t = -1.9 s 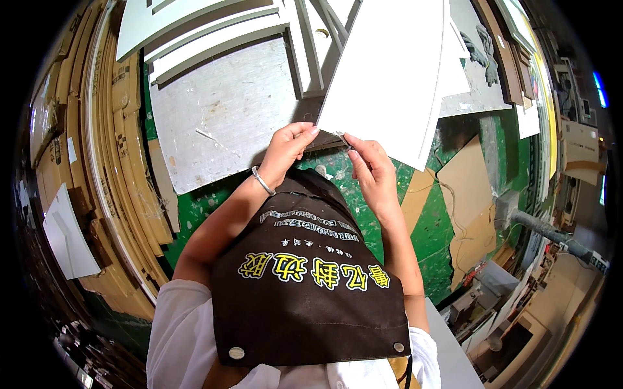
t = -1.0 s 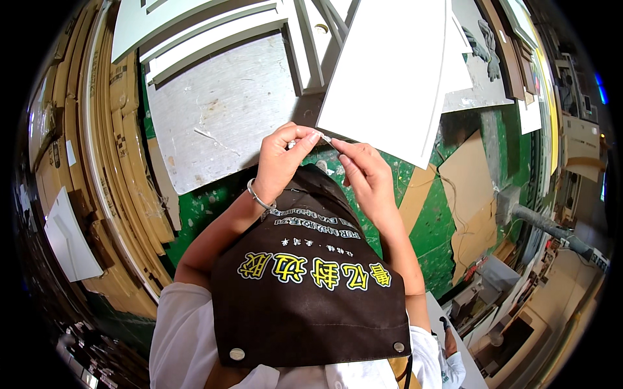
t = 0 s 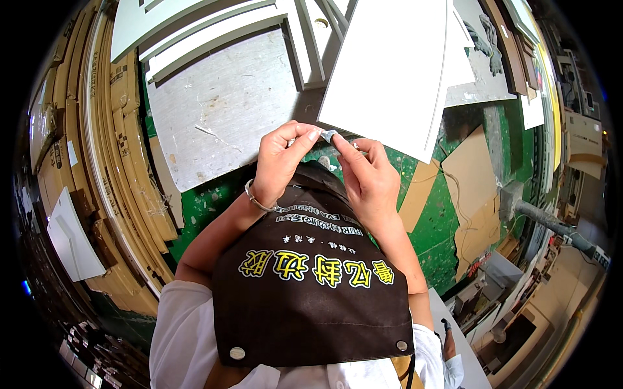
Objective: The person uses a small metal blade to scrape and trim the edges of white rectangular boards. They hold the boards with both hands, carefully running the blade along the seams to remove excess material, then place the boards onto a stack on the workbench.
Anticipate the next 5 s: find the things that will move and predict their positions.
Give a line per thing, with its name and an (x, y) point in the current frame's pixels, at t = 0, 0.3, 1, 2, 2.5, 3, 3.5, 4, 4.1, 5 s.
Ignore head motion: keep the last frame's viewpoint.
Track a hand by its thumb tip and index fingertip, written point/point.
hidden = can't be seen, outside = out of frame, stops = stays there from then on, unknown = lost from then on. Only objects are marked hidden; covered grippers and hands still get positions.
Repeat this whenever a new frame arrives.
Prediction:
small metal blade: (331, 136) (331, 138) (334, 131) (354, 132) (343, 130) (335, 126) (331, 122) stops
small white stick: (290, 143) (291, 145) (293, 152) (274, 127) (291, 130) (293, 121) (294, 120) (294, 121) (294, 122) hidden
left hand: (314, 133)/(323, 135) (314, 135)/(320, 136) (308, 132)/(309, 129) (294, 118)/(295, 122) (313, 126)/(312, 127) (318, 122)/(312, 123) (319, 122)/(317, 112) (317, 125)/(317, 113) (315, 122)/(318, 116) (319, 109)/(319, 120)
right hand: (346, 161)/(340, 138) (350, 162)/(338, 138) (352, 158)/(348, 132) (360, 144)/(355, 130) (354, 150)/(351, 133) (349, 146)/(346, 129) (348, 141)/(344, 124) unknown

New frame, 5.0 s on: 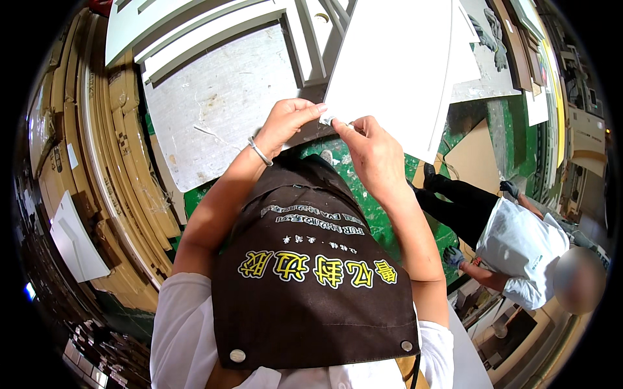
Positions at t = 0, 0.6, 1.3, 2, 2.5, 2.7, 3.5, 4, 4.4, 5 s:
left hand: (321, 107)/(321, 118) (323, 106)/(318, 121) (313, 109)/(316, 123) (319, 123)/(323, 123) (300, 106)/(314, 121) (303, 104)/(316, 118) (328, 101)/(319, 116) stops

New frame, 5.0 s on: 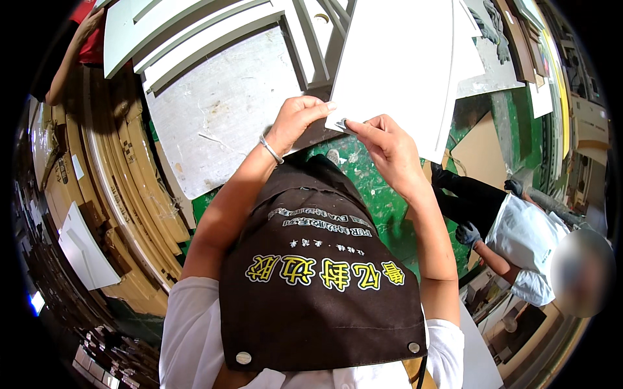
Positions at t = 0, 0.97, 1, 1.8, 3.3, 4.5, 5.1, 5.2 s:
white rectangular board: (394, 70) (394, 71) (394, 71) (394, 71) (392, 77) (390, 85) stops
small metal blade: (343, 124) (347, 125) (347, 124) (336, 124) (325, 146) (344, 134) (346, 156) (365, 160)
left hand: (331, 105)/(323, 121) (332, 105)/(324, 121) (331, 105)/(324, 121) (333, 104)/(322, 121) (336, 110)/(322, 122) (337, 103)/(324, 114) (335, 119)/(314, 130) (335, 128)/(314, 139)
right hand: (367, 142)/(352, 125) (368, 141)/(356, 126) (368, 141)/(356, 125) (354, 144)/(347, 128) (337, 167)/(332, 153) (349, 161)/(352, 141) (346, 171)/(361, 148) (357, 172)/(375, 153)

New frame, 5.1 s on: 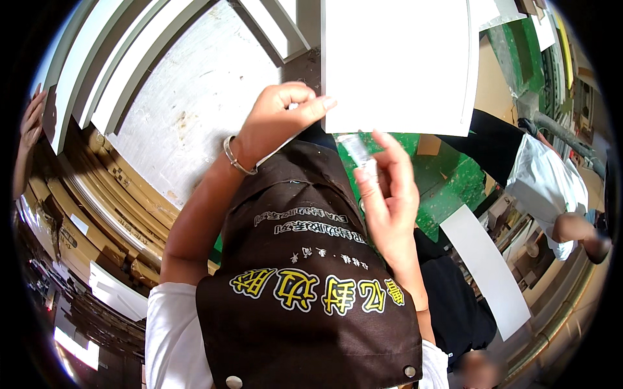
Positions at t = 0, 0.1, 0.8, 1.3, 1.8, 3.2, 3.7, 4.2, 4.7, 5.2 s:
white rectangular board: (399, 47) (401, 47) (399, 53) (401, 53) (400, 54) (369, 27) (351, 34) stops
small metal blade: (357, 152) (380, 150) (365, 136) (358, 129) (359, 130) (462, 153) (431, 114) (413, 103) stops
small white stick: (293, 106) (292, 105) (288, 100) (285, 97) (285, 96) hidden hidden hidden hidden hidden
left hand: (332, 103)/(308, 122) (334, 114)/(311, 133) (315, 112)/(321, 118) (324, 100)/(320, 105) (324, 99)/(320, 105) (285, 108)/(290, 127) (321, 87)/(331, 116) (323, 84)/(334, 108) stops
right hand: (361, 172)/(374, 138) (373, 169)/(391, 137) (368, 156)/(372, 127) (365, 150)/(366, 122) (366, 152)/(367, 125) (468, 163)/(458, 143) (446, 126)/(439, 115) (435, 109)/(419, 106) stops

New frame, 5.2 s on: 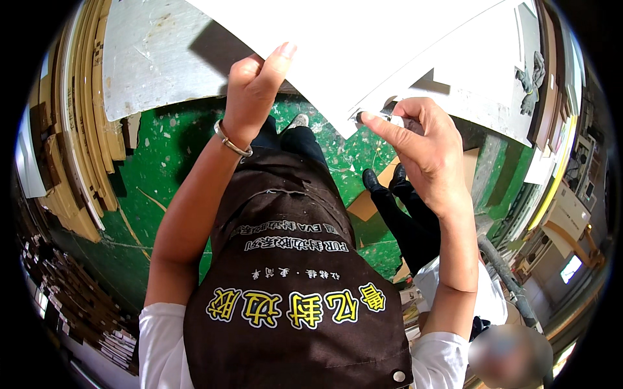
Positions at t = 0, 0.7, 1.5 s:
right hand: (388, 138)/(370, 120) (388, 141)/(376, 125) (401, 133)/(378, 121)

